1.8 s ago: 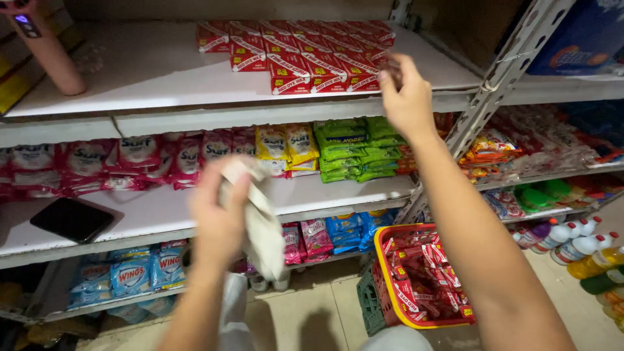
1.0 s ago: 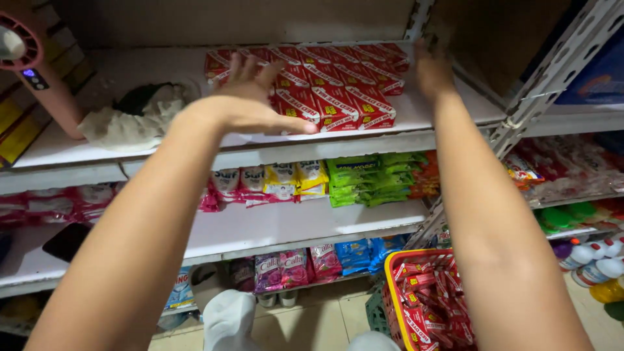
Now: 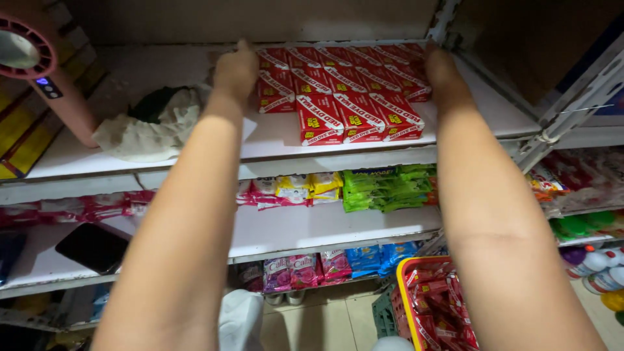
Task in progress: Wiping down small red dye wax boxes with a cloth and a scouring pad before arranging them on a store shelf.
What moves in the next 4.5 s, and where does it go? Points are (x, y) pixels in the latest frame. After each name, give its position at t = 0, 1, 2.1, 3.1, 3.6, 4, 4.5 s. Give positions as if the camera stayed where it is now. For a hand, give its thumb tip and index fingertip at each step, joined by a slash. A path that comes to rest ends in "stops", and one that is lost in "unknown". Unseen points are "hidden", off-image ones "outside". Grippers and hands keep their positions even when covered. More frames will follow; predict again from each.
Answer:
group of red dye wax boxes: (339, 90) (341, 89) (349, 85) (348, 72) (344, 69) (339, 71) (331, 64)
left hand: (250, 49)/(241, 42) (272, 64)/(224, 55) (328, 139)/(309, 96) (317, 112)/(305, 78) (317, 106)/(305, 74) (293, 113)/(257, 52) (266, 108)/(257, 58)
right hand: (427, 43)/(411, 53) (417, 45)/(415, 46) (401, 123)/(402, 99) (383, 100)/(391, 92) (380, 94)/(387, 82) (413, 88)/(411, 69) (398, 95)/(405, 63)

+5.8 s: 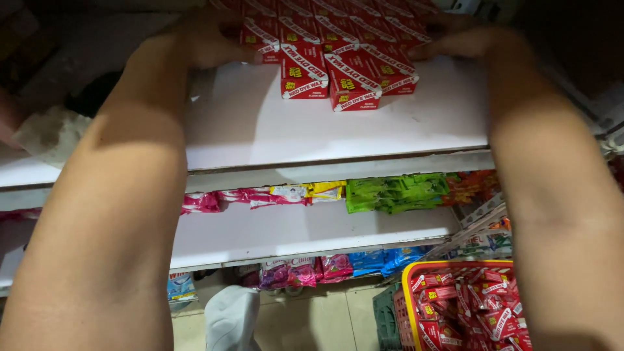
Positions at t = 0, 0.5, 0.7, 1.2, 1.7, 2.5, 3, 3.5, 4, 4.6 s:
white cloth with green scouring pad: (54, 129) (54, 129) (54, 129) (54, 129) (54, 129) (54, 129) (54, 129) (54, 129) (110, 123) (375, 315)
group of red dye wax boxes: (330, 41) (337, 46) (336, 49) (335, 45) (333, 46) (331, 40) (328, 38) (355, 69) stops
left hand: (258, 63)/(245, 22) (260, 64)/(249, 22) (259, 66)/(245, 19) (253, 66)/(235, 10) (261, 64)/(252, 23) (307, 107)/(290, 23) (298, 101)/(285, 14) (241, 52)/outside (213, 70)/outside (366, 299)/(359, 277)
right hand: (415, 58)/(426, 20) (412, 32)/outside (419, 45)/(424, 9) (437, 60)/(437, 20) (431, 39)/(430, 4) (369, 98)/(391, 29) (374, 97)/(387, 31) (602, 68)/(566, 38) outside (449, 305)/(459, 295)

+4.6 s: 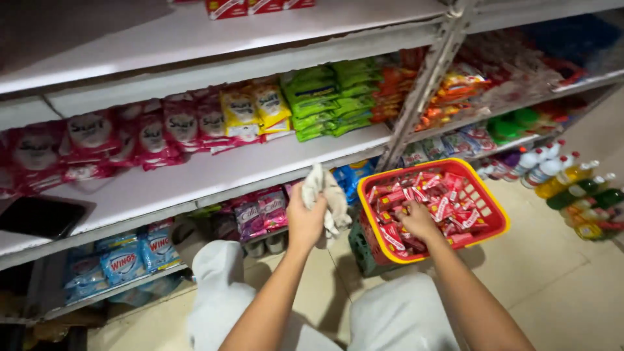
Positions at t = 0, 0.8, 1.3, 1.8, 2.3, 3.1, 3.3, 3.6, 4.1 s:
white cloth with green scouring pad: (327, 200) (308, 210) (300, 209) (328, 213) (335, 198) (335, 223) (335, 227) (313, 207) (322, 222)
small red dye wax box: hidden hidden (388, 203) hidden hidden (352, 194) (349, 199) (340, 205) (328, 200)
left hand: (320, 196)/(311, 185) (304, 196)/(293, 189) (296, 192)/(284, 190) (330, 214)/(327, 188) (340, 207)/(322, 182) (334, 216)/(332, 194) (336, 227)/(336, 214) (318, 205)/(309, 189) (314, 203)/(312, 191)
right hand: (398, 212)/(405, 204) (391, 241)/(403, 231) (393, 211)/(399, 209) (353, 209)/(340, 197) (353, 198)/(341, 184) (359, 196)/(362, 177) (356, 199)/(354, 178) (346, 206)/(342, 185) (331, 212)/(336, 186)

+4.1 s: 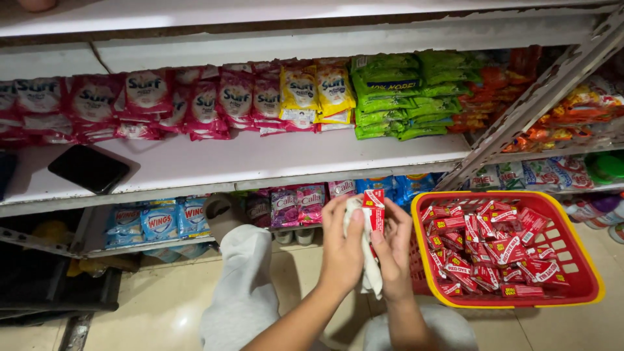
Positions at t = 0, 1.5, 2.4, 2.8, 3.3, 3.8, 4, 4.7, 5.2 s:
white cloth with green scouring pad: (363, 244) (385, 245) (408, 258) (378, 248) (347, 230) (350, 228) (328, 215) (328, 217) (351, 232)
small red dye wax box: (374, 216) (401, 216) (416, 213) (389, 222) (369, 241) (360, 251) (357, 255) (357, 259) (368, 225)
left hand: (357, 216)/(358, 200) (384, 241)/(374, 202) (400, 260)/(394, 225) (369, 234)/(360, 198) (336, 216)/(344, 190) (341, 220)/(334, 185) (316, 208)/(315, 183) (312, 206)/(311, 180) (344, 228)/(334, 193)
right hand: (376, 232)/(387, 202) (405, 231)/(402, 204) (424, 224)/(426, 196) (394, 252)/(394, 203) (376, 252)/(373, 206) (374, 258)/(362, 219) (364, 256)/(353, 216) (361, 264)/(354, 218) (369, 254)/(365, 210)

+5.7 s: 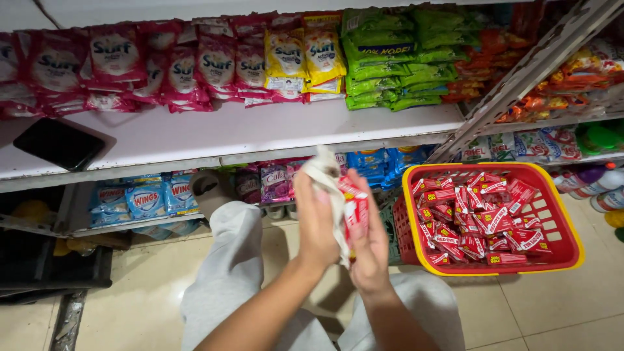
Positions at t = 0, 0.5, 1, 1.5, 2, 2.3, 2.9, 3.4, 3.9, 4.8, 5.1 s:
white cloth with green scouring pad: (330, 195) (318, 180) (347, 203) (338, 202) (321, 187) (354, 203) (330, 191) (358, 213) (366, 230) (357, 215) (317, 194)
small red dye wax box: (354, 210) (342, 234) (362, 196) (360, 203) (346, 228) (369, 197) (349, 214) (380, 197) (384, 198) (365, 189) (338, 223)
left hand: (319, 192)/(319, 164) (303, 175)/(309, 145) (340, 204)/(325, 165) (327, 192)/(328, 170) (311, 180)/(314, 156) (357, 211)/(338, 170) (320, 186)/(329, 163) (354, 206)/(350, 181) (361, 210)/(361, 189) (346, 205)/(342, 173) (315, 195)/(315, 167)
right hand: (357, 223)/(358, 179) (347, 236)/(343, 194) (355, 227)/(362, 181) (364, 222)/(367, 180) (353, 231)/(351, 193) (365, 218)/(366, 181) (357, 223)/(353, 182) (383, 221)/(388, 182) (401, 199)/(412, 167) (360, 211)/(377, 168) (344, 219)/(341, 181)

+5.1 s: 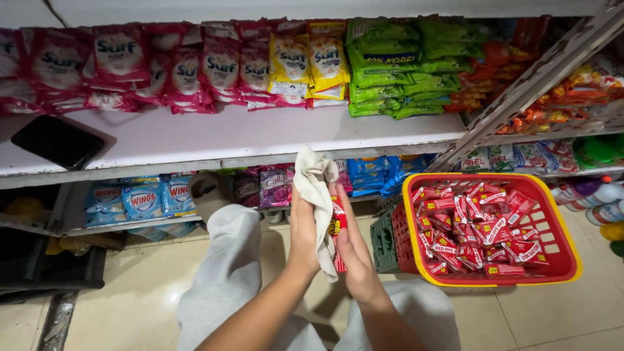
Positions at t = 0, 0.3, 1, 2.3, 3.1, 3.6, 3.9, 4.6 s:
white cloth with green scouring pad: (317, 200) (343, 220) (351, 221) (346, 224) (367, 225) (359, 225) (362, 224) (359, 233)
small red dye wax box: (337, 229) (360, 209) (368, 214) (371, 224) (384, 202) (377, 208) (380, 208) (376, 213)
left hand: (315, 201)/(315, 173) (331, 203)/(335, 179) (347, 214)/(344, 173) (329, 199)/(344, 189) (359, 209)/(360, 193) (357, 211)/(356, 189) (354, 209)/(355, 185) (359, 215)/(358, 201)
right hand: (343, 225)/(340, 187) (359, 221)/(357, 184) (377, 239)/(360, 188) (388, 221)/(379, 184) (399, 210)/(404, 179) (394, 211)/(398, 186) stops

